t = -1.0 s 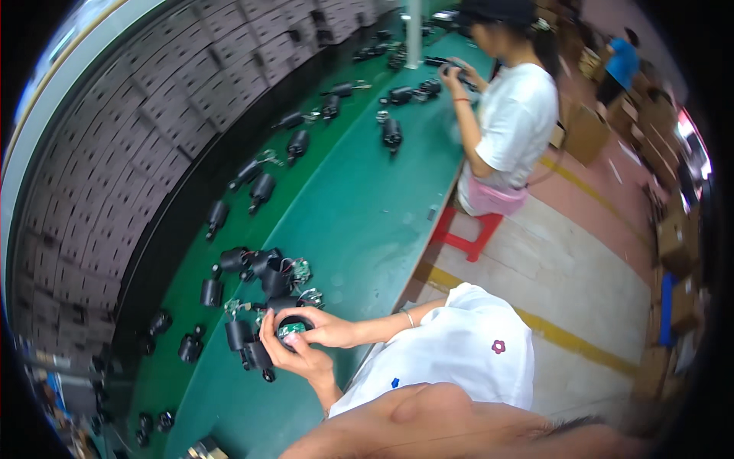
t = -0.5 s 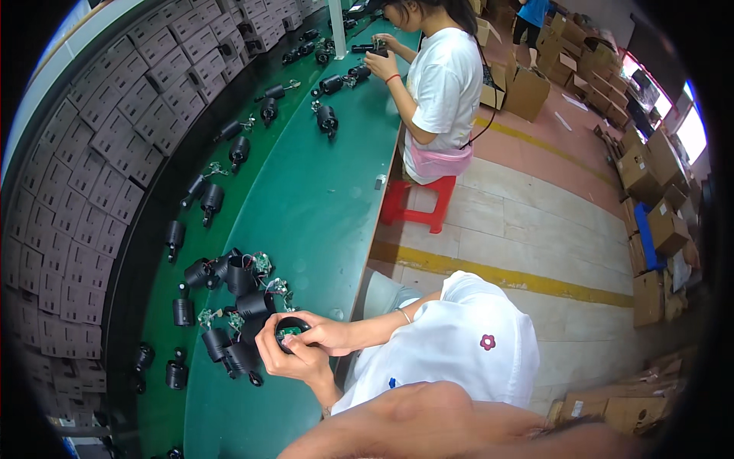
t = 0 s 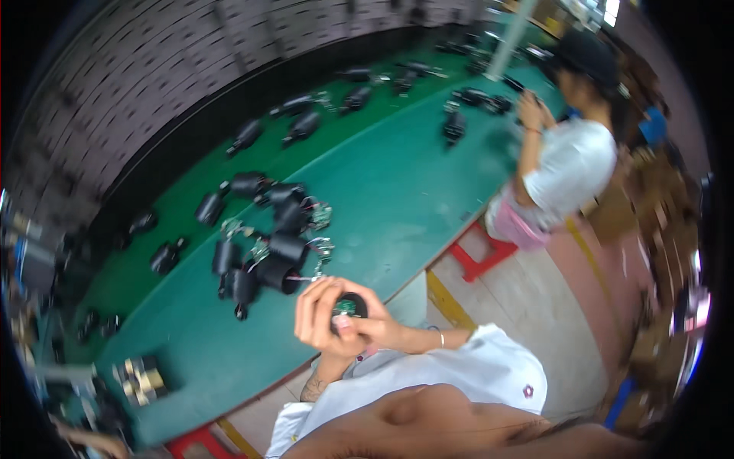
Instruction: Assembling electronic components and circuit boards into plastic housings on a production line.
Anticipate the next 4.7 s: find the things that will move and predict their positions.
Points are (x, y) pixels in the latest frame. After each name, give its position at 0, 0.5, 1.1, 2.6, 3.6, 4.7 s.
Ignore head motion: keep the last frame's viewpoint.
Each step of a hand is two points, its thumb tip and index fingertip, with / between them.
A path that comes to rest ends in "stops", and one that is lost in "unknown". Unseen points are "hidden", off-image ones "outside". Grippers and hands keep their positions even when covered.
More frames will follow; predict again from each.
black cylindrical housing with fitted circuit board: (347, 311) (331, 291) (269, 294) (328, 138) stops
black cylindrical housing: (298, 104) (298, 104) (298, 104) (280, 118) (307, 276) (314, 282)
green circuit board with wires: (322, 99) (322, 99) (322, 99) hidden (321, 220) (350, 236)
left hand: (346, 312)/(335, 284) (336, 294)/(315, 268) (256, 297)/(248, 272) (299, 249)/(283, 232) (345, 307)/(316, 244) (301, 311)/(321, 249)
right hand: (338, 324)/(321, 292) (324, 308)/(307, 277) (257, 307)/(239, 283) (302, 111)/(298, 97) (334, 218)/(318, 203) (343, 228)/(328, 200)

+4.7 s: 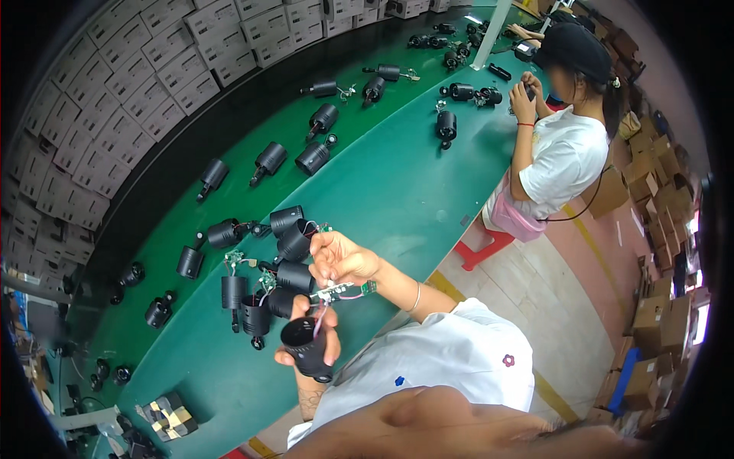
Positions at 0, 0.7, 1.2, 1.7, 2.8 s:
black cylindrical housing: (306, 344) (303, 327) (289, 319) (285, 318) (292, 317)
green circuit board with wires: (336, 293) (301, 281) (289, 285) (276, 304) (288, 299)
left hand: (299, 363)/(310, 300) (356, 341)/(334, 299) (346, 330)/(315, 297) (343, 318)/(309, 289) (355, 307)/(304, 269)
right hand: (330, 276)/(311, 249) (323, 276)/(317, 269) (324, 282)/(319, 272) (325, 301)/(318, 298) (329, 291)/(326, 291)

